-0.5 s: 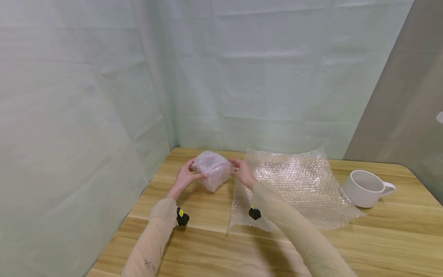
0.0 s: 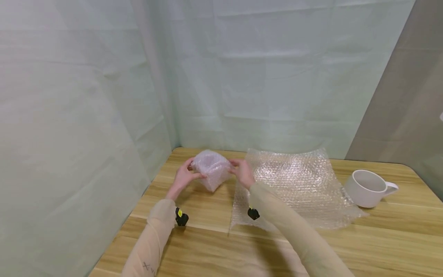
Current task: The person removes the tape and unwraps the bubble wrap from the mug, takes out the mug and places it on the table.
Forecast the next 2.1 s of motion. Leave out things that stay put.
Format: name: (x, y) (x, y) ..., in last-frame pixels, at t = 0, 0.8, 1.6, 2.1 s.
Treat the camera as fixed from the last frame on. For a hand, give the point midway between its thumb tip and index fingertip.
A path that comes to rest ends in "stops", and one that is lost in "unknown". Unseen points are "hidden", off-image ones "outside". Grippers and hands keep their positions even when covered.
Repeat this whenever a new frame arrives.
pink mug: (211, 169) (220, 162) (235, 159) (248, 161)
bubble wrap sheet: (213, 170) (220, 163) (236, 160) (250, 162)
left hand: (195, 167) (203, 159) (219, 156) (232, 157)
right hand: (220, 165) (229, 159) (247, 156) (260, 157)

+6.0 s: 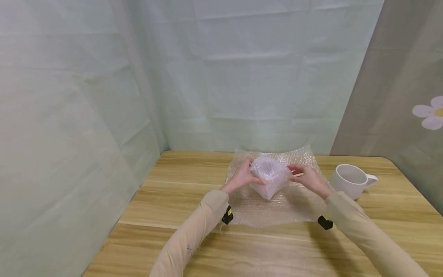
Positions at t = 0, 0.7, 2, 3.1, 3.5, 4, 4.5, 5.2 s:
left hand: (253, 172) (254, 173) (253, 173) (246, 171) (243, 173) (246, 182) (250, 184) (253, 185)
right hand: (281, 172) (276, 163) (267, 167) stops

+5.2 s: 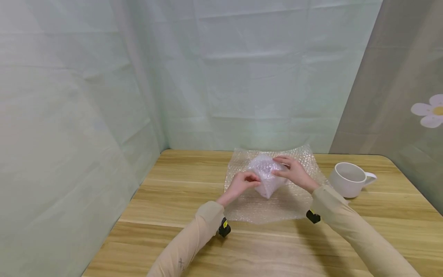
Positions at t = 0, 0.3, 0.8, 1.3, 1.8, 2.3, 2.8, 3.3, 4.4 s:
left hand: (252, 183) (252, 183) (249, 183) (243, 180) (239, 170) (244, 168) (247, 168) (247, 169) (251, 169)
right hand: (265, 166) (265, 166) (266, 166) (265, 166) (266, 167) (265, 167) (265, 166) (265, 168) (272, 158)

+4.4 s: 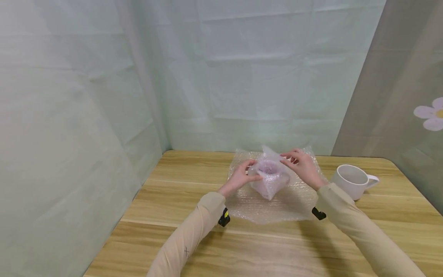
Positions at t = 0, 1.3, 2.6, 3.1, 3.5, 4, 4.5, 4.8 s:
right hand: (274, 159) (292, 156) (274, 169) (272, 172) (270, 175) stops

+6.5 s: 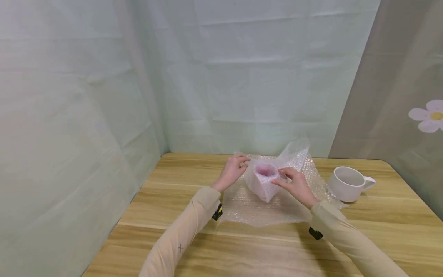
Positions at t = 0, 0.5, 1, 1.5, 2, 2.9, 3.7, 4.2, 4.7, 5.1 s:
left hand: (241, 163) (238, 162) (234, 165) (233, 167) (243, 169) (251, 173) stops
right hand: (267, 177) (267, 178) (267, 178) (267, 178) (267, 178) (267, 177) (268, 177) (269, 169) (265, 166) (265, 167)

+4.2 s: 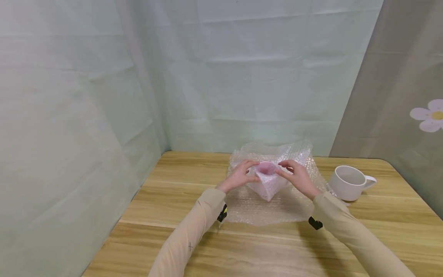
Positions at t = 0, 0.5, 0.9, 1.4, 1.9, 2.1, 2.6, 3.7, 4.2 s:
bubble wrap sheet: (271, 170) (271, 170) (271, 170) (273, 171) (276, 172) (277, 173) (278, 175) (281, 179) (282, 179)
right hand: (270, 168) (267, 165) (266, 166) (277, 167) (287, 176) (292, 178) (290, 181) (300, 200) (297, 188)

